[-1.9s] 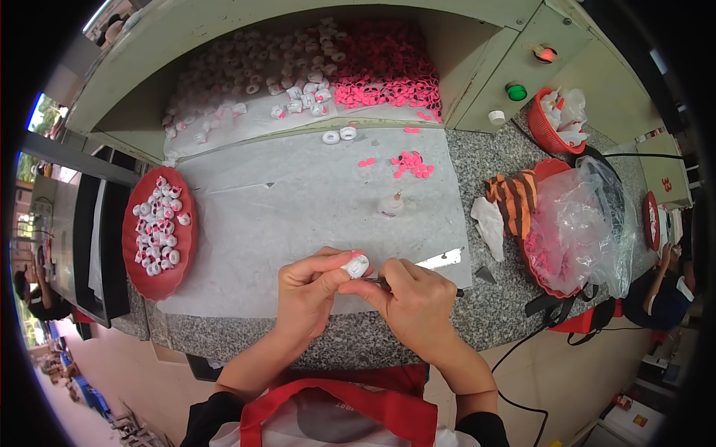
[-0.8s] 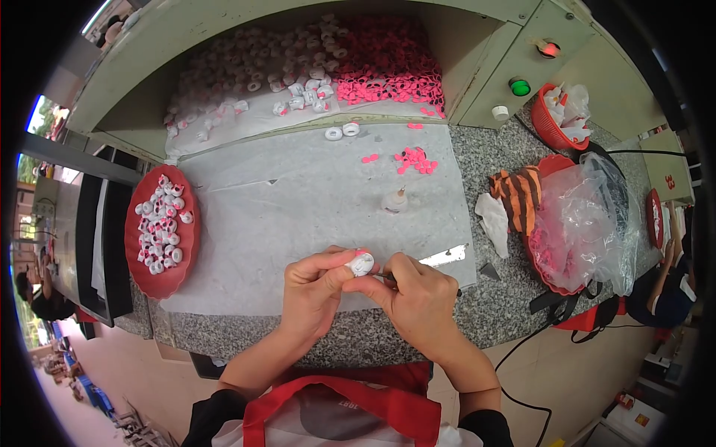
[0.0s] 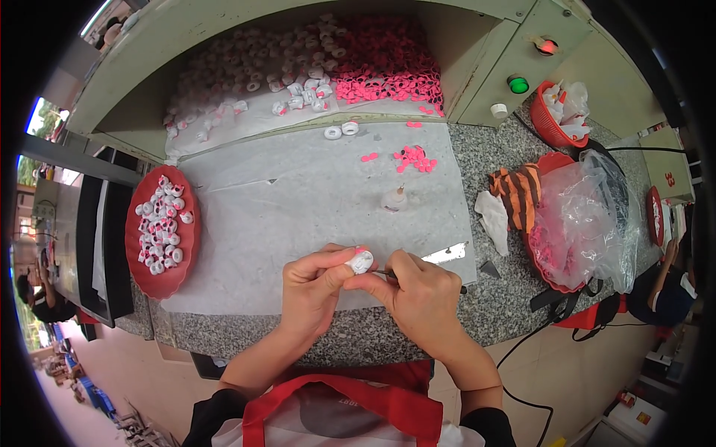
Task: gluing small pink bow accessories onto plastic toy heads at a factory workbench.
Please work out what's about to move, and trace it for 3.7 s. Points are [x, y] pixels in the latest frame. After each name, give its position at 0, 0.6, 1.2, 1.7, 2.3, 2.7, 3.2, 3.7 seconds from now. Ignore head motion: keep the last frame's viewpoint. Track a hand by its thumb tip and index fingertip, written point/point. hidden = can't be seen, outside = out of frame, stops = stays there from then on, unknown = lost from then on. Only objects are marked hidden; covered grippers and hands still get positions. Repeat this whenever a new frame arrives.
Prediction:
white toy cat head with pink bow: [360, 261] [359, 262] [360, 262] [360, 261] [361, 263] [358, 261] [356, 259] [349, 248]
black tweezers: [390, 275] [390, 272] [389, 277] [391, 275] [390, 277] [394, 274] [392, 283] [437, 341]
right hand: [352, 288]/[395, 275] [352, 288]/[396, 276] [349, 289]/[395, 277] [351, 288]/[398, 277] [353, 291]/[398, 280] [352, 288]/[402, 287] [356, 292]/[401, 278] [449, 345]/[426, 327]

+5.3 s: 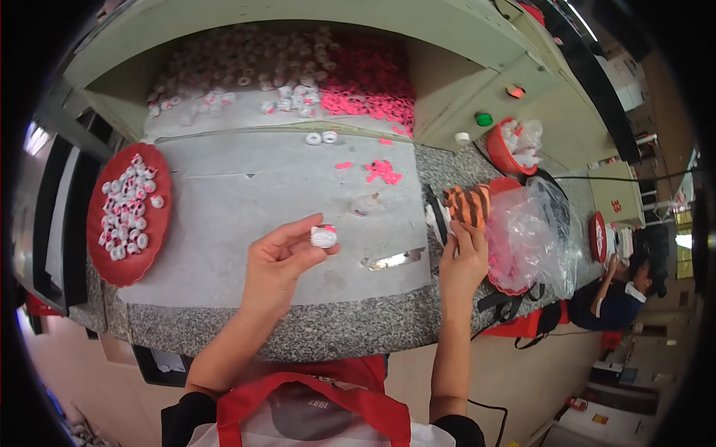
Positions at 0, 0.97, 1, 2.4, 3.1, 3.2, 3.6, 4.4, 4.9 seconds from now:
white toy cat head with pink bow: [323, 236] [347, 256] [347, 255] [306, 222] [310, 228] stops
small glue bottle: [365, 205] [365, 205] [365, 205] [374, 266] [363, 289] [362, 290] [359, 292] [369, 290] [372, 288]
left hand: [323, 254]/[322, 218] [344, 272]/[344, 245] [344, 272]/[343, 244] [307, 243]/[297, 203] [310, 247]/[301, 210] stops
right hand: [455, 238]/[458, 227] [398, 274]/[398, 262] [396, 273]/[396, 260] [366, 265]/[381, 234] [348, 287]/[360, 261] [347, 288]/[358, 262] [344, 292]/[351, 265] [353, 287]/[360, 263] [356, 285]/[366, 261]

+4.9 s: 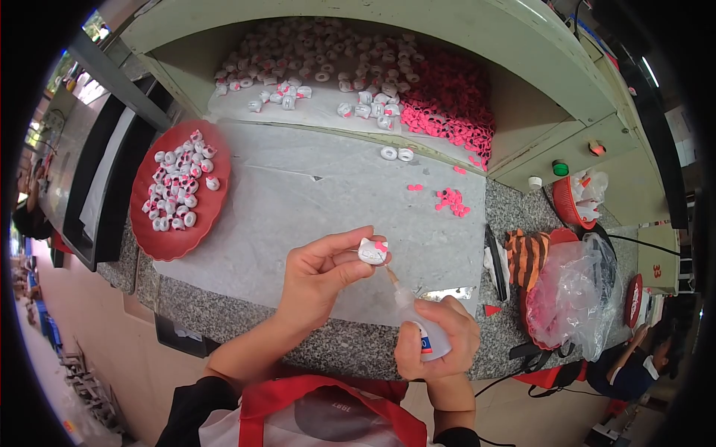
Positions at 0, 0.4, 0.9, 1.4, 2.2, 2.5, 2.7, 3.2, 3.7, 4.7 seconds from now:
white toy cat head with pink bow: [373, 251] [369, 248] [378, 252] [374, 243] [394, 270] [393, 267] [392, 263] [388, 262] [398, 266] hidden
small glue bottle: [424, 330] [424, 330] [429, 331] [427, 183] [443, 281] [442, 280] [436, 280] [431, 278] [441, 281] [452, 269]
left hand: [366, 268]/[368, 228] [364, 264]/[365, 223] [368, 267]/[370, 227] [368, 259]/[369, 224] [379, 279]/[397, 255] [383, 281]/[394, 251] [382, 275]/[392, 249] [382, 269]/[391, 248] [384, 279]/[387, 254] unknown
right hand: [406, 320]/[424, 301] [407, 323]/[422, 301] [417, 317]/[434, 290] [419, 193]/[430, 186] [401, 283]/[420, 274] [398, 279]/[415, 268] [396, 276]/[406, 262] [395, 272]/[401, 261] [399, 279]/[408, 261] [421, 256]/[421, 254]

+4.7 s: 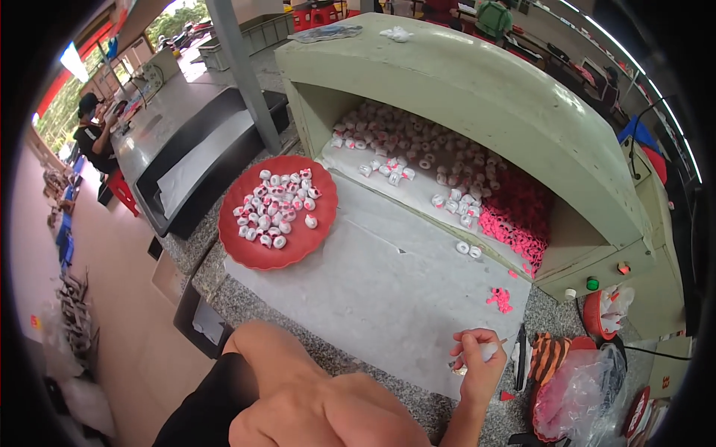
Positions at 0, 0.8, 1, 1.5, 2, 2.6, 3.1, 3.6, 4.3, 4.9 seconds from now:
small glue bottle: [488, 352] [500, 358] [503, 355] [484, 337] [491, 344] [469, 396] [469, 388] [465, 387] [470, 388] [472, 388]
handful of white toy heads: [459, 203] [469, 200] [447, 238] [428, 248] stops
white toy cat head with pink bow: hidden hidden hidden hidden [439, 289] [446, 325] stops
left hand: outside [472, 204]/[476, 190] [444, 228]/[456, 216] [414, 225]/[422, 218] [426, 274]/[444, 267] [442, 335]/[451, 312] [438, 335]/[445, 307] stops
right hand: [467, 337]/[467, 336] [484, 342]/[484, 342] [485, 338]/[484, 338] [469, 332]/[487, 316] [485, 347]/[494, 326] [457, 392]/[481, 376] [453, 379]/[479, 368] [451, 379]/[473, 369] [455, 378]/[477, 368] [459, 380]/[480, 370]

